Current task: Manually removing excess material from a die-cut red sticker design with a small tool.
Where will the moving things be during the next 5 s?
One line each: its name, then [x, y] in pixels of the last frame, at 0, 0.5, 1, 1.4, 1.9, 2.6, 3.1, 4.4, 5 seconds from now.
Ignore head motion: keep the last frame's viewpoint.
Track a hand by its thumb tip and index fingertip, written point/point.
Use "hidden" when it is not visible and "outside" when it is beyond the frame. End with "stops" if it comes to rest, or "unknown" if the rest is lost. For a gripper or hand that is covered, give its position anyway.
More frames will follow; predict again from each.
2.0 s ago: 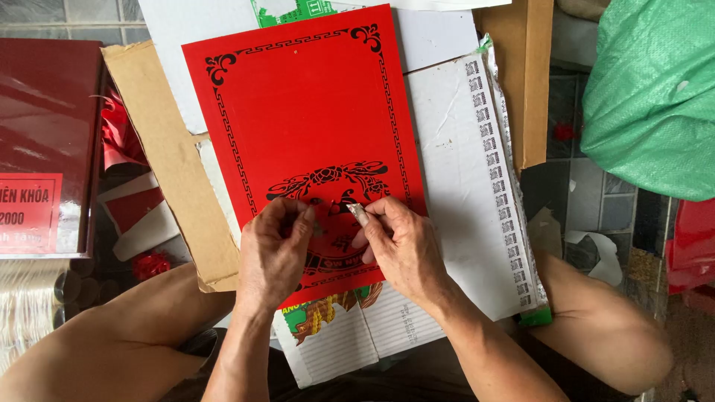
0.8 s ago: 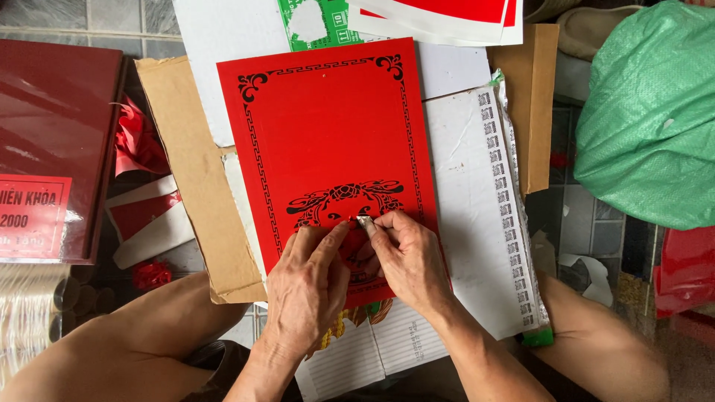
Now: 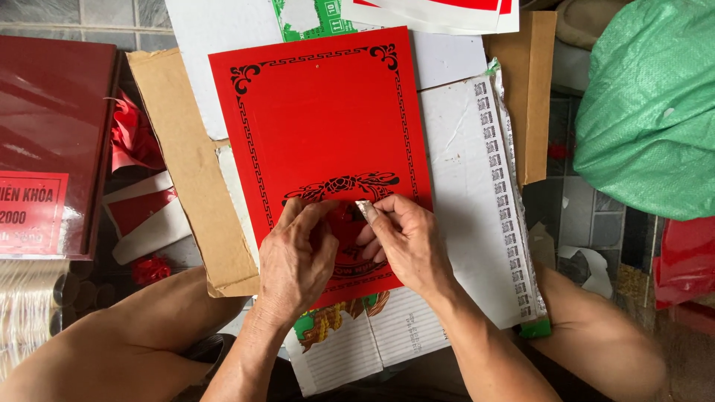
small metal blade with taped end: [365, 209] [364, 212] [362, 208] [357, 220] [349, 237] [380, 214] [357, 217] [347, 221] [378, 242]
left hand: [325, 232]/[331, 203] [330, 241]/[336, 206] [340, 239]/[346, 200] [334, 256]/[340, 214] [329, 274]/[337, 232] [322, 279]/[324, 241] [323, 271]/[324, 230] [313, 249]/[326, 209] [311, 258]/[318, 220]
right hand: [368, 210]/[366, 220] [363, 211]/[363, 222] [363, 210]/[365, 219] [359, 222]/[352, 233] [354, 244]/[348, 250] [369, 224]/[375, 209] [345, 215]/[348, 216] [343, 219]/[348, 216] [369, 247]/[365, 237]

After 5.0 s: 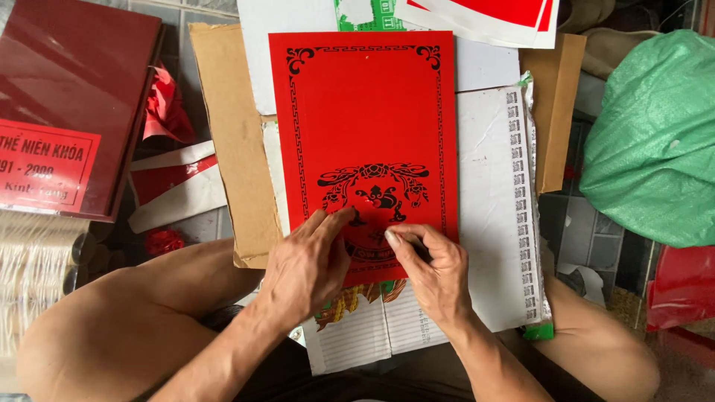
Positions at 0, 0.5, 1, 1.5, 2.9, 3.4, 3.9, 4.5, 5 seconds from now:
small metal blade with taped end: [402, 237] hidden hidden hidden [372, 228] [371, 228] [373, 224] [382, 230] [376, 223]
small wad of red sticker scraps: hidden [337, 325] [339, 330] hidden [303, 297] [306, 294] hidden hidden hidden
left hand: [338, 246]/[347, 210] [366, 327]/[374, 310] [374, 331]/[379, 302] [373, 338]/[377, 331] [323, 286]/[326, 279] [324, 283]/[327, 277] [341, 273]/[343, 235] [354, 243]/[361, 209] [350, 248]/[354, 212]
right hand: [393, 240]/[390, 231] [371, 302]/[363, 313] [381, 309]/[362, 309] [390, 316]/[381, 326] [370, 229]/[378, 227] [370, 233]/[375, 232] [373, 229]/[381, 230] [379, 216]/[371, 224] [377, 223]/[375, 232]

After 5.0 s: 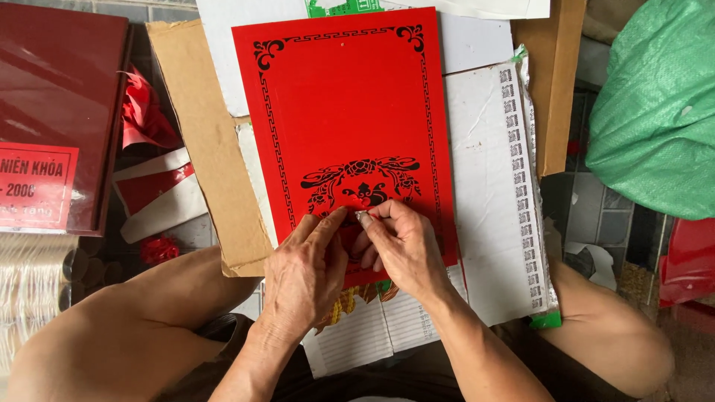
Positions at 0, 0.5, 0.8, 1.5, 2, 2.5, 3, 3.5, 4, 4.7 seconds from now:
small metal blade with taped end: [363, 217] [365, 217] [363, 212] [392, 243] [374, 261] [389, 200] [376, 202] [373, 201] [378, 198] [380, 197]
left hand: [336, 245]/[339, 208] [340, 245]/[343, 206] [343, 244]/[349, 207] [360, 261]/[369, 225] [349, 257]/[353, 236] [328, 245]/[335, 239] [332, 244]/[332, 238] [334, 242]/[333, 239] [343, 247]/[343, 227] [359, 238]/[356, 204]
right hand: [365, 217]/[364, 226] [365, 217]/[364, 226] [363, 211]/[359, 221] [392, 231]/[386, 239] [374, 265]/[371, 269] [376, 205]/[384, 187] [363, 203]/[370, 198] [362, 207]/[370, 200] [381, 201]/[389, 202] [381, 197]/[383, 202]

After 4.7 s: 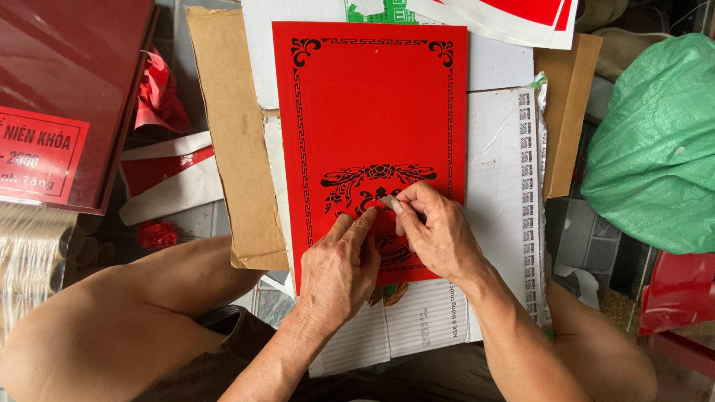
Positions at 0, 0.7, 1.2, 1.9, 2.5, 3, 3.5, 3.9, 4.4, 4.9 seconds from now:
small metal blade with taped end: [394, 204] [387, 204] [389, 222] [394, 287] [403, 262] [411, 242] [398, 225] [397, 227] [399, 223] [402, 225]
left hand: [372, 243]/[371, 208] [373, 238]/[372, 202] [374, 266]/[370, 221] [371, 297]/[372, 297] [325, 295]/[330, 276] [346, 301]/[346, 289] [360, 283]/[356, 281] [351, 288]/[357, 271] [362, 276]/[365, 262] [377, 257]/[385, 214]
right hand: [396, 204]/[397, 209] [394, 208]/[389, 210] [395, 224]/[391, 232] [402, 290]/[397, 295] [368, 242]/[375, 240] [414, 249]/[408, 246] [400, 229]/[400, 232] [399, 230]/[397, 234] [400, 227]/[400, 230] [403, 225]/[405, 229]

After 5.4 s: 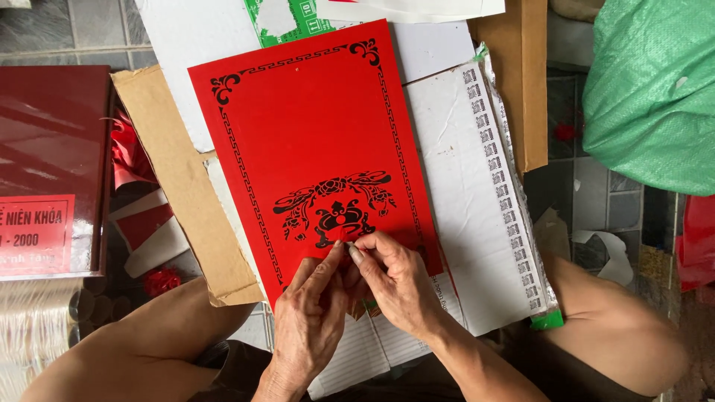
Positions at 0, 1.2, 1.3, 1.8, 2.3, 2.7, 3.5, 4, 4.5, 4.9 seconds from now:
small metal blade with taped end: [354, 250] [376, 254] [377, 249] [341, 222] [361, 214] [366, 214] [402, 247] [391, 243] [380, 240] [372, 238]
left hand: [337, 285]/[337, 243] [355, 294]/[357, 250] [344, 288]/[341, 249] [307, 294]/[310, 274] [304, 292]/[307, 271] [313, 298]/[311, 269] [338, 283]/[335, 237] [347, 315]/[355, 310] [319, 295]/[326, 293] [337, 286]/[340, 267]
right hand: [353, 252]/[348, 260] [382, 259]/[372, 261] [386, 254]/[379, 255] [323, 236]/[343, 226] [345, 220]/[358, 227] [350, 218]/[371, 231] [390, 249]/[391, 256] [368, 308]/[368, 308] [373, 306]/[357, 291] [373, 244]/[372, 254]

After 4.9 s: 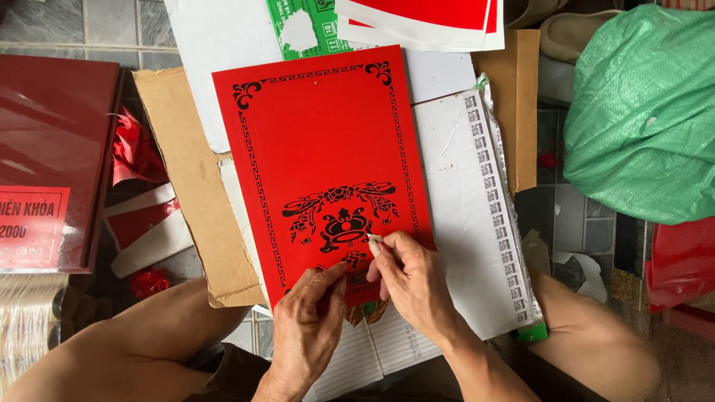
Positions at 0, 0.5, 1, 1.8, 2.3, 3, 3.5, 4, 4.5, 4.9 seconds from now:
small metal blade with taped end: [374, 241] [361, 237] [361, 235] [331, 363] [389, 346] [395, 381] [406, 371] [370, 225] [359, 223] [360, 224]
small wad of red sticker scraps: hidden hidden hidden [307, 366] [294, 396] outside outside hidden hidden hidden
left hand: [340, 287]/[343, 268] [342, 279]/[340, 271] [342, 273]/[342, 235] [315, 372]/[316, 363] [295, 367]/[309, 358] outside outside [326, 265]/[333, 254] [332, 266]/[332, 232] [342, 265]/[343, 218]
right hand: [375, 247]/[373, 257] [361, 241]/[364, 248] [360, 238]/[363, 249] [335, 367]/[338, 372] [385, 359]/[382, 358] outside/[392, 337] outside/[400, 329] [376, 228]/[373, 232] [362, 224]/[366, 231] [362, 226]/[366, 230]

